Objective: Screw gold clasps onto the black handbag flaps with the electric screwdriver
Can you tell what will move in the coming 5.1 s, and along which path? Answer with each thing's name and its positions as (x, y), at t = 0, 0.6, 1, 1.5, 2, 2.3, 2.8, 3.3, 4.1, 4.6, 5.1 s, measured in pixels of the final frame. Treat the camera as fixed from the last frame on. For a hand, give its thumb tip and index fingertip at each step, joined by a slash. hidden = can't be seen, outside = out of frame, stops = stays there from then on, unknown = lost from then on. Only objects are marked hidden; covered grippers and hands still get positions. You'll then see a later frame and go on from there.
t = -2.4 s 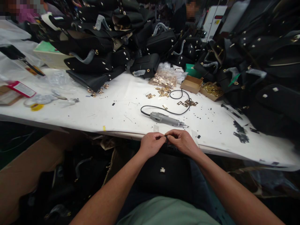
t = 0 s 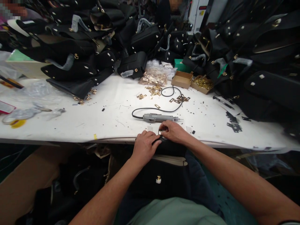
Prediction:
black handbag with gold lock: (160, 173) (160, 171) (161, 168) (161, 167) (161, 170) (160, 170) (160, 170) (160, 170) (160, 168) stops

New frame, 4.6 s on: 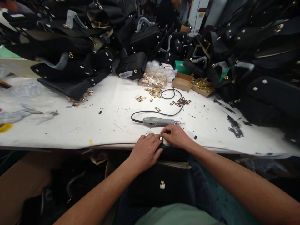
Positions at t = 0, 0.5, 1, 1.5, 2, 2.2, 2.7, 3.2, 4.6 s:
black handbag with gold lock: (163, 178) (163, 177) (162, 166) (161, 174) (163, 178) (163, 178) (162, 177) stops
gold clasp backing plate: (157, 109) (157, 109) (157, 109) (159, 107) (161, 138) stops
right hand: (165, 135)/(161, 135) (163, 135)/(160, 133) (159, 110)/(155, 106) (160, 109)/(159, 109) (163, 134)/(162, 135) (162, 135)/(162, 137) (162, 136)/(162, 137) (166, 142)/(161, 136) (163, 141)/(160, 137)

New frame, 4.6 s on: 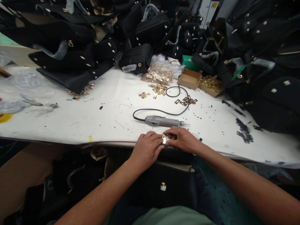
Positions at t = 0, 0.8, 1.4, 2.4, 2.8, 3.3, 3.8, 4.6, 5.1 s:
black handbag with gold lock: (164, 179) (164, 177) (165, 177) (167, 163) (170, 161) (171, 158) (173, 158) (165, 181) (164, 184)
grey electric screwdriver: (163, 121) (163, 121) (163, 121) (160, 120) (188, 97) (247, 83) (234, 85) (200, 113) (186, 119)
left hand: (163, 146)/(166, 141) (162, 147)/(165, 141) (162, 146)/(166, 142) (163, 149)/(166, 140) (166, 151)/(167, 140) (166, 151)/(167, 139) (167, 150)/(167, 139) stops
right hand: (165, 142)/(163, 137) (167, 138)/(165, 138) (166, 137)/(164, 137) (165, 125)/(166, 118) (192, 105)/(187, 103) (236, 80)/(235, 84) (224, 82)/(225, 86) (190, 107)/(189, 110) (174, 117)/(175, 118)

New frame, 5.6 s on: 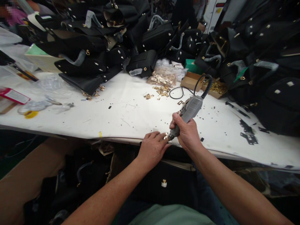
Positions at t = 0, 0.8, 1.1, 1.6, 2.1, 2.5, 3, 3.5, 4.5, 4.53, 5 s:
black handbag with gold lock: (164, 176) (165, 176) (165, 176) (165, 175) (164, 174) (164, 174) (165, 172) (168, 160) (171, 155) (171, 156) (168, 159)
grey electric screwdriver: (186, 116) (189, 117) (189, 116) (188, 109) (183, 110) (176, 112) (168, 112) (211, 100) (246, 95) (247, 93) (229, 96)
right hand: (175, 114)/(175, 117) (177, 115)/(177, 118) (177, 115)/(177, 118) (174, 109)/(176, 112) (169, 111)/(170, 113) (163, 116)/(166, 121) (155, 116)/(161, 120) (200, 97)/(196, 105) (238, 86)/(237, 93) (238, 86)/(238, 92) (222, 86)/(218, 94)

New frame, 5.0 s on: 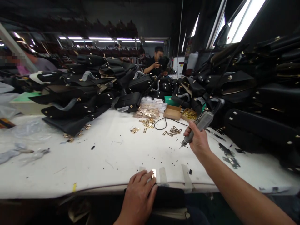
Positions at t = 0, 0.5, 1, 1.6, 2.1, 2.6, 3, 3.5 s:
black handbag with gold lock: (157, 210) outside outside outside outside outside outside outside
grey electric screwdriver: (198, 128) (169, 149) (166, 150) (166, 151) (167, 149) (164, 151) (162, 155) (156, 156)
right hand: (190, 121)/(191, 126) (161, 143)/(164, 149) (156, 147)/(160, 153) (156, 149)/(160, 155) (156, 148)/(159, 151) (151, 151)/(155, 158) (147, 158)/(153, 165) (143, 162)/(149, 167)

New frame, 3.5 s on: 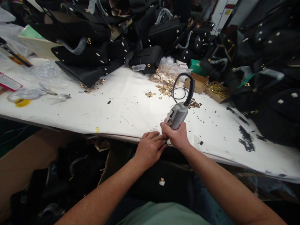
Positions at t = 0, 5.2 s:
grey electric screwdriver: (175, 121) (181, 129)
black handbag with wrapped handle: (145, 59) (131, 67)
left hand: (166, 146)/(168, 143) (124, 29)/(120, 44)
right hand: (161, 123)/(166, 129) (188, 140)/(186, 137)

